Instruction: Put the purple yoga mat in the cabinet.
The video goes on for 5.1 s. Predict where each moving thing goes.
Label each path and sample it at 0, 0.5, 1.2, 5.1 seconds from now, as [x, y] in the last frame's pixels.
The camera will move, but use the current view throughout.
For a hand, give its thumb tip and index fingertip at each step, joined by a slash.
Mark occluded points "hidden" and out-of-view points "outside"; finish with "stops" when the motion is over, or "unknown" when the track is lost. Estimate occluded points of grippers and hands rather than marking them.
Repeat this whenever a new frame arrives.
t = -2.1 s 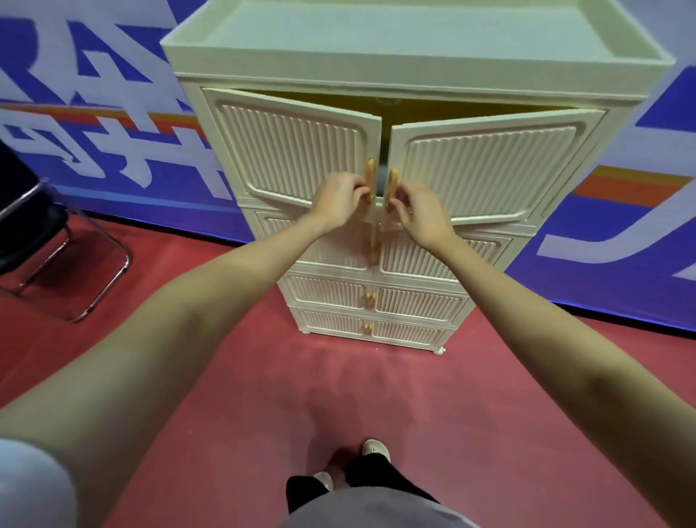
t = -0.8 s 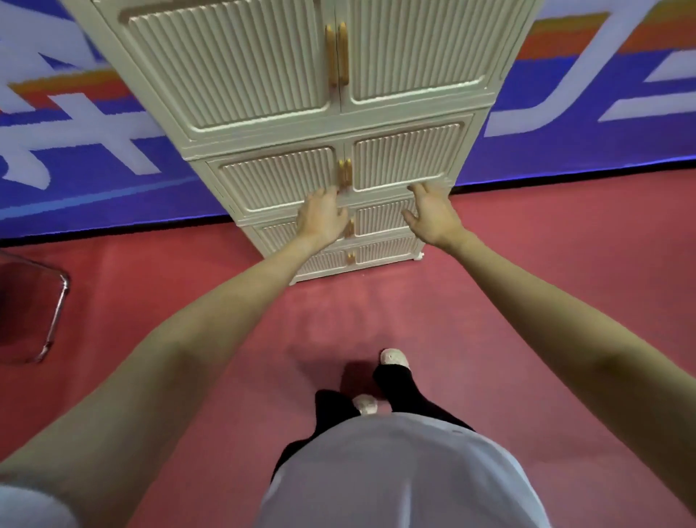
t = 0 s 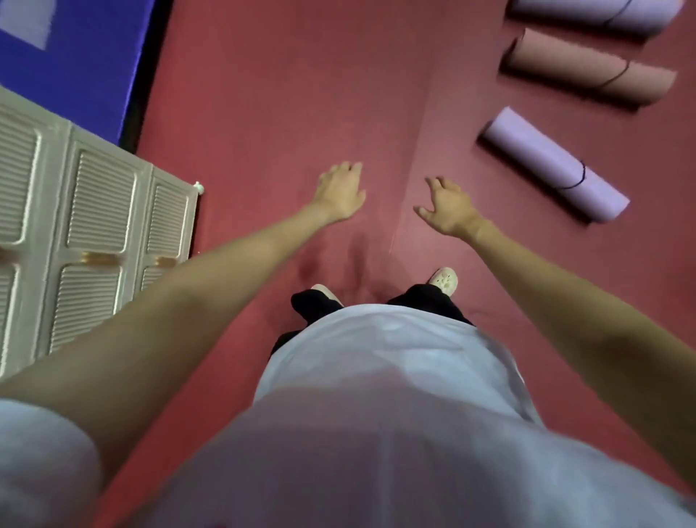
rolled purple yoga mat: [557, 164] [557, 164] [557, 164] [77, 194]
left hand: [363, 189]/[357, 166] [497, 162]/[494, 142] [497, 114]/[494, 106] [74, 181]/outside
right hand: [417, 208]/[432, 179] [552, 188]/[566, 170] [533, 136]/[543, 129] [119, 227]/[66, 163]

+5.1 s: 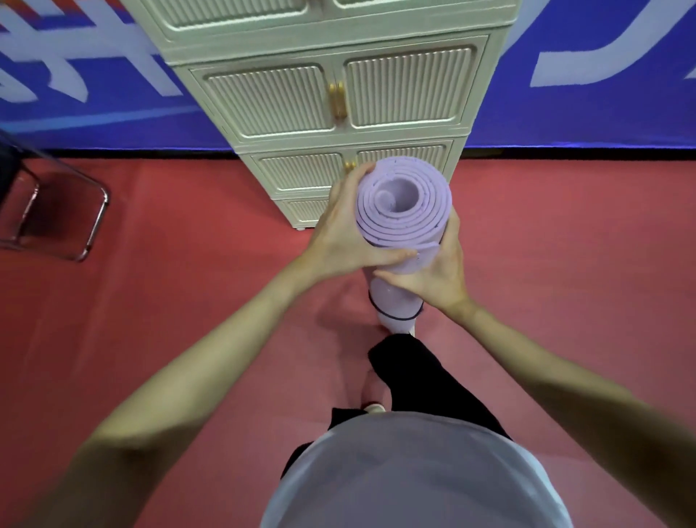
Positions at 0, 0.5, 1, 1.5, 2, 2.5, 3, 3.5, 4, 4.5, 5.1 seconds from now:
cream ribbed cabinet door: [264, 100] [264, 100] [264, 98] [248, 113] [204, 152] [189, 146] stops
cream ribbed cabinet door: [408, 87] [408, 87] [408, 87] [408, 87] [408, 87] [408, 87] [408, 87] [418, 97] [449, 129] [481, 128] [481, 128]
rolled purple yoga mat: [400, 234] [391, 127] [389, 135] [367, 165] [300, 186] [308, 194] [374, 177] [410, 190] [408, 239] [396, 251] [321, 199]
left hand: [411, 252]/[379, 167] [344, 104]/[341, 103] [334, 103]/[337, 109] [303, 169]/[303, 172] [200, 227]/[206, 226] [204, 244]/[206, 243] [327, 99]/[324, 96] [352, 104]/[351, 109] [407, 178]/[394, 181] [351, 228]/[355, 232] [317, 268]/[299, 223]
right hand: [376, 270]/[429, 202] [377, 165]/[415, 105] [371, 163]/[421, 115] [349, 194]/[400, 142] [292, 220]/[334, 159] [291, 221]/[346, 175] [354, 199]/[404, 163] [389, 215]/[432, 167] [380, 263]/[433, 215] [369, 272]/[428, 228] [339, 152]/[373, 144]

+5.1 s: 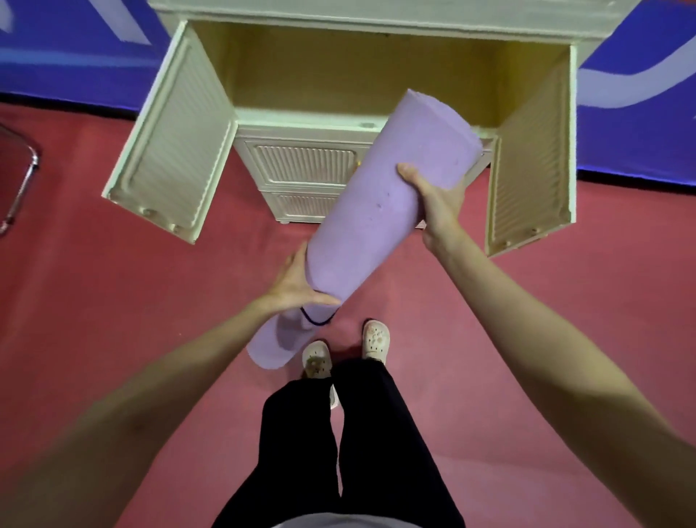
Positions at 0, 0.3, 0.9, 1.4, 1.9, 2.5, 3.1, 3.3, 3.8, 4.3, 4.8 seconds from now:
rolled purple yoga mat: [364, 226] [358, 203] [384, 174] [373, 139] [373, 105] [367, 109] [373, 79] stops
left hand: [341, 304]/[314, 240] [326, 307]/[289, 236] [358, 259]/[324, 193] [363, 188]/[329, 137] [357, 152]/[339, 73] [291, 174]/[295, 102] [284, 119]/[286, 47] [279, 113]/[284, 56] [280, 111]/[287, 53] [275, 96]/[293, 43] [280, 94]/[294, 43]
right hand: [396, 170]/[428, 160] [407, 120]/[425, 124] [442, 92]/[453, 122] [449, 69]/[452, 86] [420, 124]/[422, 80] [385, 147]/[379, 83] [380, 121]/[394, 49] [388, 113]/[390, 48] [379, 111]/[379, 51] [414, 106]/[413, 45] [416, 120]/[413, 55]

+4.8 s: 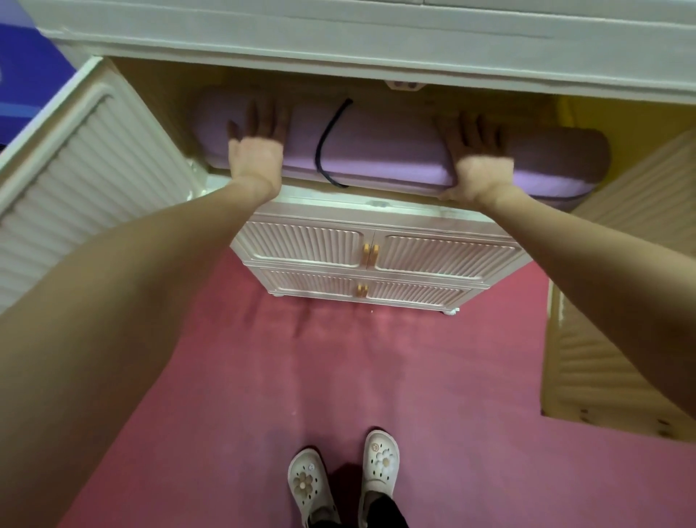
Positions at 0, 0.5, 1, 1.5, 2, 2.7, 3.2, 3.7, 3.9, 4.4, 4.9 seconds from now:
cream ribbed cabinet door: [87, 180] [87, 180] [87, 180] [108, 213] [146, 225] [222, 190] [256, 148] [258, 142] stops
cream ribbed cabinet door: [625, 316] [625, 316] [625, 316] [653, 218] [606, 236] [558, 221] [530, 182] [520, 172] [521, 174] [501, 176] [501, 176]
left hand: [261, 160]/[283, 99] [286, 228]/[292, 162] [165, 224]/[145, 124] outside [71, 360]/[55, 377] [310, 296]/[303, 304] [374, 193]/[370, 203] [373, 172]/[366, 182] [372, 171]/[362, 183] [333, 283]/[325, 246] outside
right hand: [444, 198]/[442, 118] [461, 262]/[469, 203] [572, 378]/[559, 306] [562, 373]/[578, 311] [535, 341]/[575, 282] [455, 307]/[457, 310] [411, 201]/[409, 207] [406, 164]/[404, 170] [406, 175]/[407, 175] [455, 296]/[466, 261] outside

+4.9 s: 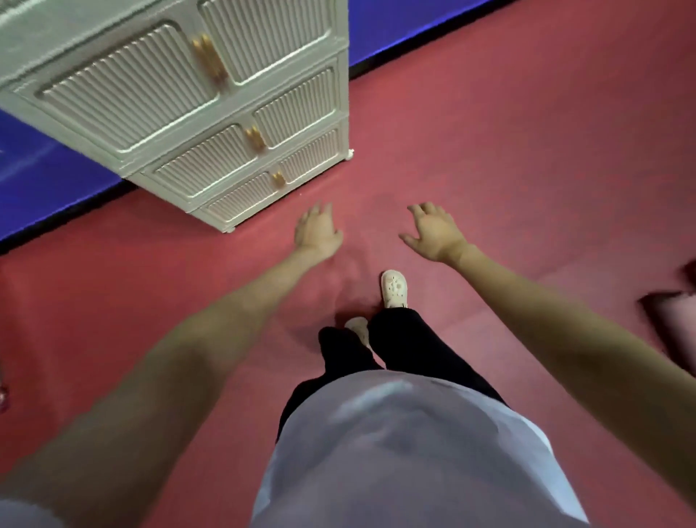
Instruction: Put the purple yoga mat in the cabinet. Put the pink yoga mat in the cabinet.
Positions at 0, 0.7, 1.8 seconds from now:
left hand: [338, 230]/[327, 205] [613, 364]/[624, 331] outside
right hand: [401, 234]/[413, 209] [633, 437]/[660, 433] outside

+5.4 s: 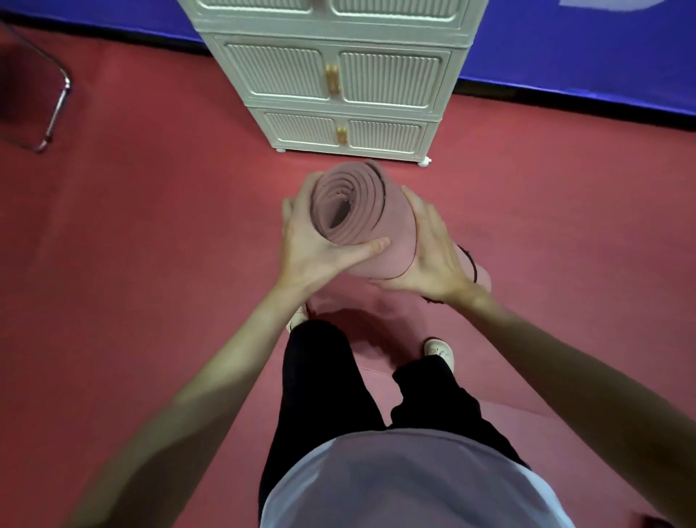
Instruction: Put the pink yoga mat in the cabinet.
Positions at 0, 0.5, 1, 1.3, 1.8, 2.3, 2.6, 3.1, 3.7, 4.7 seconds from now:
cream ribbed cabinet door: [274, 71] [274, 71] [274, 71] [274, 71] [274, 71] [274, 71] [275, 63] [266, 105] [219, 125] [206, 131]
rolled pink yoga mat: hidden [301, 168] [332, 176] [341, 198] [356, 202] [348, 201] [348, 200] [342, 205] [291, 194] [250, 176]

